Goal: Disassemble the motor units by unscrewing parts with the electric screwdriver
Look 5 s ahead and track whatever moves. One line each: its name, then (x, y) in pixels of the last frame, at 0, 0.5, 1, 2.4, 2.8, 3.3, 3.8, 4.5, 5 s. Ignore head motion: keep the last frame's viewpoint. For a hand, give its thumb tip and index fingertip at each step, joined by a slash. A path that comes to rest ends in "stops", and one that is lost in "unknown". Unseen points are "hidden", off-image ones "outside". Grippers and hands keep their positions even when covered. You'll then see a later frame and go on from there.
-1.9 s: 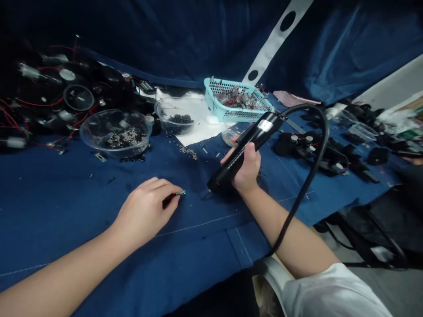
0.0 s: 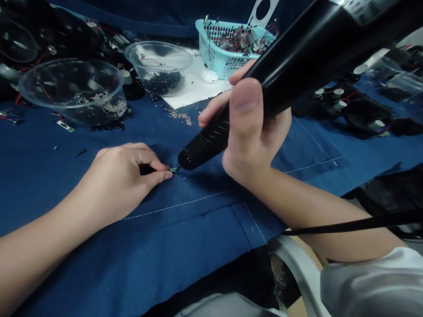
black electric screwdriver: (288, 75) (286, 84) (294, 75) (298, 59) (309, 61) (319, 58) (316, 64) (323, 89) (204, 264)
left hand: (172, 169)/(165, 175) (169, 169)/(164, 172) (170, 168)/(165, 172) (171, 167)/(168, 174) (166, 166)/(169, 169) (176, 178)/(185, 176) (176, 181)/(187, 184) (175, 172)/(172, 178) (174, 173)/(177, 172)

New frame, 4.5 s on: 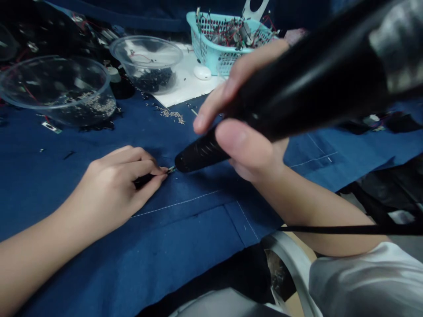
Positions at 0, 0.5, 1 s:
black electric screwdriver: (304, 86) (193, 265) (174, 269)
small green circuit board with wires: (169, 170) (168, 172) (165, 161)
left hand: (165, 173)/(163, 178) (165, 174)/(169, 172) (163, 165)/(164, 164)
right hand: (162, 203)/(174, 153) (168, 310)/(177, 287) outside/(190, 301)

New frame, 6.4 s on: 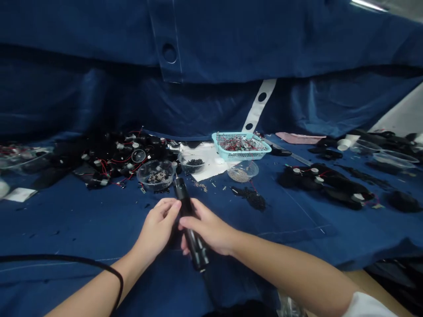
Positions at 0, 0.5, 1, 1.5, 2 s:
black electric screwdriver: (190, 225) (202, 232) (201, 234) (202, 225) (205, 232)
left hand: (185, 201)/(183, 208) (164, 187)/(155, 177) (165, 192)/(159, 186) (162, 183)/(154, 180) (164, 187)/(157, 185)
right hand: (177, 220)/(180, 207) (204, 247)/(189, 229) (203, 267)/(182, 225) (199, 244)/(187, 226) (208, 257)/(185, 226)

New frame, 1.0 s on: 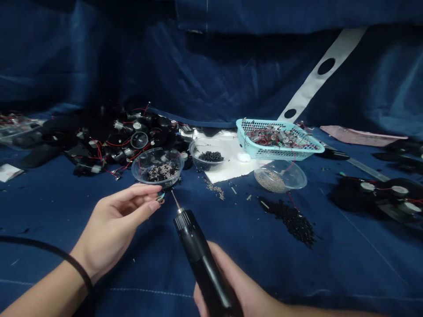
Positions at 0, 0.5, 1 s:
black electric screwdriver: (209, 280) (213, 278) (217, 289)
small green circuit board with wires: (160, 197) (152, 183) (157, 189)
left hand: (160, 203)/(154, 189) (155, 191)/(148, 179) (159, 195)/(152, 186)
right hand: outside/(181, 249) outside/(188, 266) outside/(186, 260)

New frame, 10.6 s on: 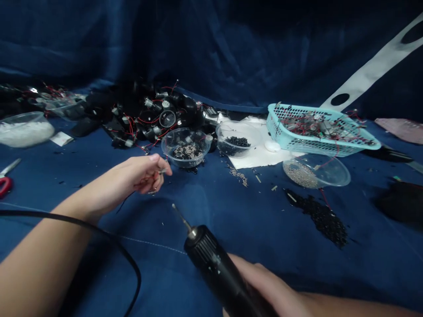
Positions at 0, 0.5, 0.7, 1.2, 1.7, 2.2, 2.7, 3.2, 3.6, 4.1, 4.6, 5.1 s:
black electric screwdriver: (241, 299) (243, 261) (242, 259) (239, 265) (238, 266) (239, 266) (237, 267) (238, 266) (241, 264) (241, 253) stops
small green circuit board with wires: (157, 174) (188, 196) (189, 195) (187, 189) (185, 190) (186, 190) (185, 192) (188, 194) (193, 184) (191, 186) (192, 185) (188, 188)
left hand: (163, 157)/(170, 175) (188, 203)/(183, 194) (191, 199)/(187, 197) (187, 187)/(185, 187) (177, 191)/(182, 193) (187, 192)/(188, 189) (185, 186)/(183, 186) (184, 193)/(185, 185) (181, 186)/(182, 186) (182, 186)/(178, 189) stops
right hand: outside/(195, 262) (237, 305)/(217, 248) (231, 306)/(215, 239) (222, 291)/(214, 258) (223, 290)/(220, 265) (222, 289)/(214, 261) (227, 291)/(211, 246) (226, 290)/(211, 249) (235, 297)/(213, 232) (234, 277)/(215, 230) (231, 263)/(216, 212) (226, 263)/(213, 216)

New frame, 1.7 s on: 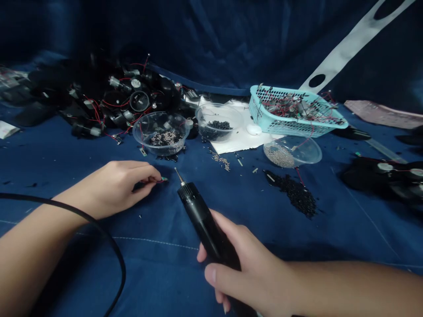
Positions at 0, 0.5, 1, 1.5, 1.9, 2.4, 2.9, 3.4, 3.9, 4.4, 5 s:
black electric screwdriver: (218, 248) (219, 248) (218, 250) (218, 248) (221, 246) (222, 236) stops
small green circuit board with wires: (163, 180) (164, 179) (164, 182) (168, 183) (172, 173) (171, 175) (172, 173) (169, 177) (162, 182) (166, 187) (165, 192)
left hand: (154, 181)/(160, 182) (165, 181)/(168, 178) (162, 175)/(163, 176) (161, 183)/(164, 174) (159, 176)/(161, 176) (160, 175)/(158, 179) (164, 173)/(161, 177) (163, 173)/(161, 178) (152, 180)/(158, 172) (157, 180)/(163, 182) (155, 184)/(158, 189)
right hand: (202, 274)/(201, 250) (201, 274)/(195, 247) (206, 274)/(192, 233) (205, 274)/(192, 236) (214, 279)/(194, 219) (214, 260)/(196, 216) (210, 247)/(198, 199) (205, 248)/(194, 203) (206, 249)/(195, 201) (208, 254)/(194, 202) (209, 254)/(194, 202)

